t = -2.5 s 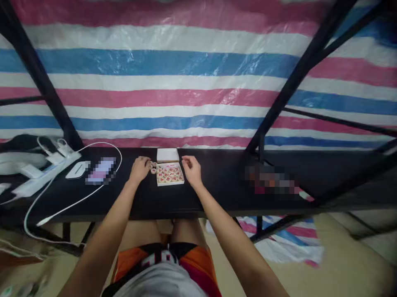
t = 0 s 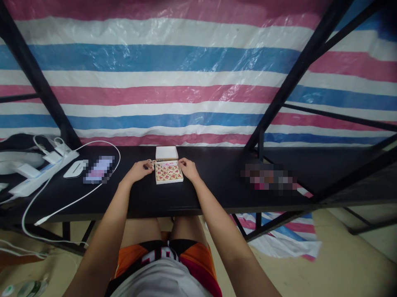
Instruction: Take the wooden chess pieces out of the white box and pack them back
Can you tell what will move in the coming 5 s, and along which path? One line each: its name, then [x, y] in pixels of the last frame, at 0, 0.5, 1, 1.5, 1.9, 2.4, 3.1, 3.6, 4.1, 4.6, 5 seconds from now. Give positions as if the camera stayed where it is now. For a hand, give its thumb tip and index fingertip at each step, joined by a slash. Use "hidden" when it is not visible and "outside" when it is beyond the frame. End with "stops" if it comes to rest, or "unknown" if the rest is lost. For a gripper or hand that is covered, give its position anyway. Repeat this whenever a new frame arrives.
round wooden chess piece: [152, 163] [152, 163] [152, 163] [151, 165] [150, 165] [162, 163] hidden hidden hidden hidden hidden
round wooden chess piece: hidden hidden hidden hidden hidden hidden [152, 156] [166, 160] hidden hidden hidden
round wooden chess piece: hidden hidden hidden hidden hidden hidden hidden hidden [150, 163] [170, 158] [175, 162]
left hand: [153, 169]/[152, 169] [161, 165]/[162, 164] [150, 162]/[151, 161] [153, 169]/[153, 164] [153, 166]/[153, 165] [164, 164]/[164, 166] [156, 158]/[157, 157] [166, 159]/[167, 160] [153, 164]/[155, 163] [171, 160]/[172, 160] [171, 163]/[174, 163]

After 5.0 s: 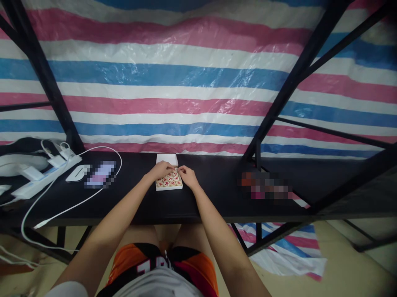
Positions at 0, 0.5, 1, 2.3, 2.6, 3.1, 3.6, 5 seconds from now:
white box tray: [169, 180] [169, 180] [169, 180] hidden hidden hidden [173, 168] hidden
printed box lid with white inside: [167, 159] [167, 159] [167, 159] [170, 177] [168, 175] [166, 165] [173, 172] [169, 164]
left hand: [172, 170]/[174, 170] [160, 162]/[161, 159] [158, 164]/[159, 169] [163, 174]/[160, 168] [165, 175]/[161, 167] [162, 167]/[158, 155] [159, 171]/[163, 165] [158, 161]/[161, 162]
right hand: [179, 170]/[177, 171] [180, 169]/[178, 170] [180, 167]/[179, 164] [176, 170]/[175, 169] [174, 170]/[175, 169] [171, 171]/[175, 160] [176, 169]/[177, 163] [178, 167]/[178, 160]

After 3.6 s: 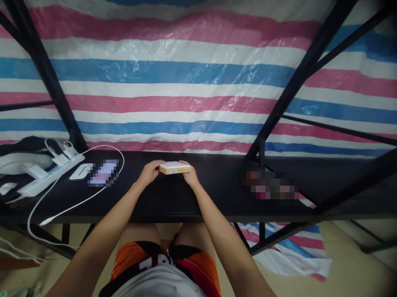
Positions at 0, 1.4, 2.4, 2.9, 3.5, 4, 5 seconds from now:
white box tray: [175, 167] hidden [179, 167] hidden hidden [173, 176] [173, 176]
printed box lid with white inside: [175, 171] [171, 162] [178, 154] [178, 173] [174, 173] [169, 147] [168, 159]
left hand: [161, 169]/[165, 163] [160, 159]/[163, 161] [172, 175]/[172, 166] [174, 183]/[176, 177] [164, 167]/[159, 175] [155, 140]/[160, 146] [160, 169]/[162, 167]
right hand: [178, 168]/[179, 162] [181, 166]/[180, 159] [186, 170]/[184, 162] [186, 164]/[187, 160] [180, 164]/[181, 166] [179, 143]/[182, 138] [179, 165]/[176, 166]

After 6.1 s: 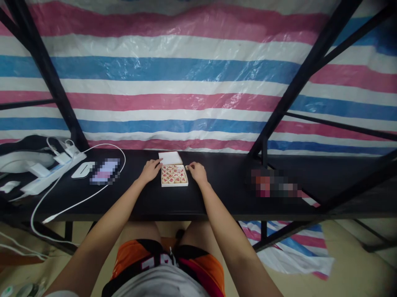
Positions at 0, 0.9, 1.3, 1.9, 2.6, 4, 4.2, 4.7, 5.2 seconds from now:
round wooden chess piece: hidden [182, 170] [194, 170] hidden hidden [189, 166] stops
right hand: [188, 166]/[188, 168] [180, 171]/[180, 170] [194, 168]/[195, 170] [186, 167]/[185, 168] [181, 173]/[179, 171] [195, 169]/[192, 167] [194, 169]/[190, 166] [180, 175]/[180, 173] [182, 178]/[183, 178]

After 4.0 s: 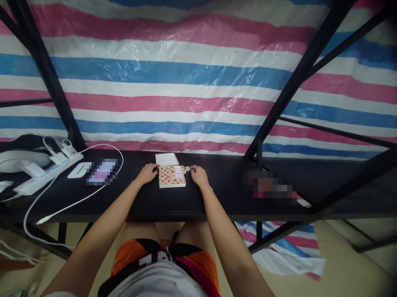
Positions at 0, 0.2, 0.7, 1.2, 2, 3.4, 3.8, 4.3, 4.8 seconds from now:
round wooden chess piece: hidden hidden [180, 174] [182, 175] [193, 169] hidden [189, 171] stops
round wooden chess piece: hidden hidden hidden hidden hidden [178, 177] [197, 170] [196, 170] [193, 168]
right hand: [193, 170]/[190, 169] [192, 170]/[188, 168] [178, 176]/[178, 174] [180, 179]/[180, 179] [192, 168]/[193, 167] [177, 180]/[178, 179] [196, 171]/[196, 172] [195, 169]/[194, 170] [193, 172]/[192, 167]

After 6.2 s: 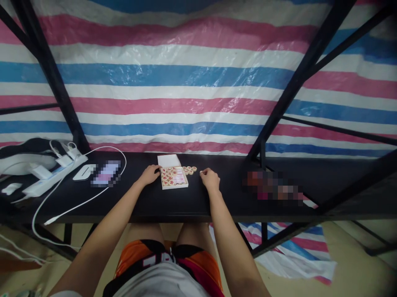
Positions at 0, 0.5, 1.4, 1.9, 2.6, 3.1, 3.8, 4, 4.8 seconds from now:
round wooden chess piece: hidden [178, 174] [202, 172] stops
round wooden chess piece: hidden hidden hidden hidden hidden [178, 172] [180, 168] [183, 166] [199, 168]
right hand: [201, 172]/[201, 173] [179, 173]/[177, 171] [203, 173]/[201, 173] [177, 172]/[174, 169] [178, 175]/[175, 173] [178, 173]/[175, 172] [181, 171]/[176, 172] [183, 168]/[181, 165] [204, 172]/[202, 168]

